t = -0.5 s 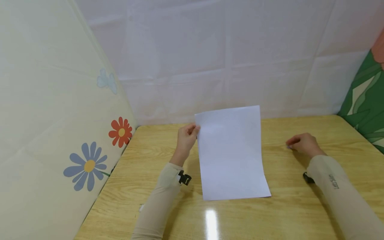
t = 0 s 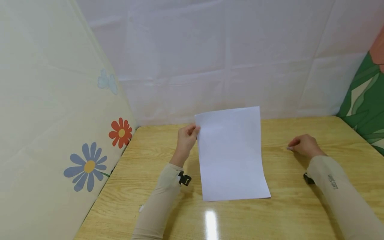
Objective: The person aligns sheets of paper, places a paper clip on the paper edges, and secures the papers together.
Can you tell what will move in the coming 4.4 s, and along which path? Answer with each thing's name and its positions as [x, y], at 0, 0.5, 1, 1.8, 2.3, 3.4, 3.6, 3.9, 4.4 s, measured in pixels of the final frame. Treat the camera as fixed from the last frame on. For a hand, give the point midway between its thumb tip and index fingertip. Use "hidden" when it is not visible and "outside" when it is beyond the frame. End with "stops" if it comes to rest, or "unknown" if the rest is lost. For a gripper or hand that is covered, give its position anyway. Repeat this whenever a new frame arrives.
blue paper clip: [290, 148] [291, 144] [291, 140] [290, 125] [289, 117] [283, 108] [281, 107] [277, 106] [272, 106]

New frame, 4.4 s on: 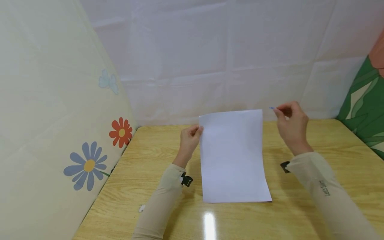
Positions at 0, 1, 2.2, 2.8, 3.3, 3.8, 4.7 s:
blue paper clip: [272, 108] [254, 110] [229, 115] [218, 116] [214, 118] stops
right hand: [282, 108] [262, 112] [235, 116] [224, 116] [221, 115] stops

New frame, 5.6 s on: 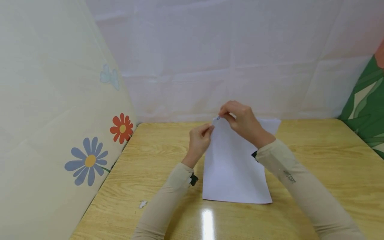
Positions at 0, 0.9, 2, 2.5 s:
blue paper clip: [218, 118] [215, 118] [216, 118] [208, 115]
right hand: [223, 115] [218, 117] [217, 117] [237, 102]

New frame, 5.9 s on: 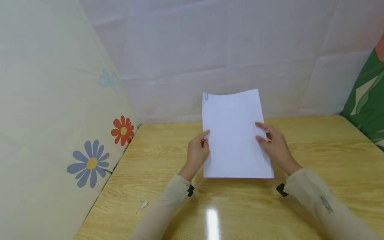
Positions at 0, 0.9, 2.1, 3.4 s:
stack of white paper sheets: [235, 135] [232, 143] [232, 155] [231, 153]
blue paper clip: [206, 97] [206, 109] [207, 127] [207, 127]
left hand: [209, 136] [210, 143] [213, 158] [213, 159]
right hand: [259, 130] [252, 139] [249, 151] [250, 152]

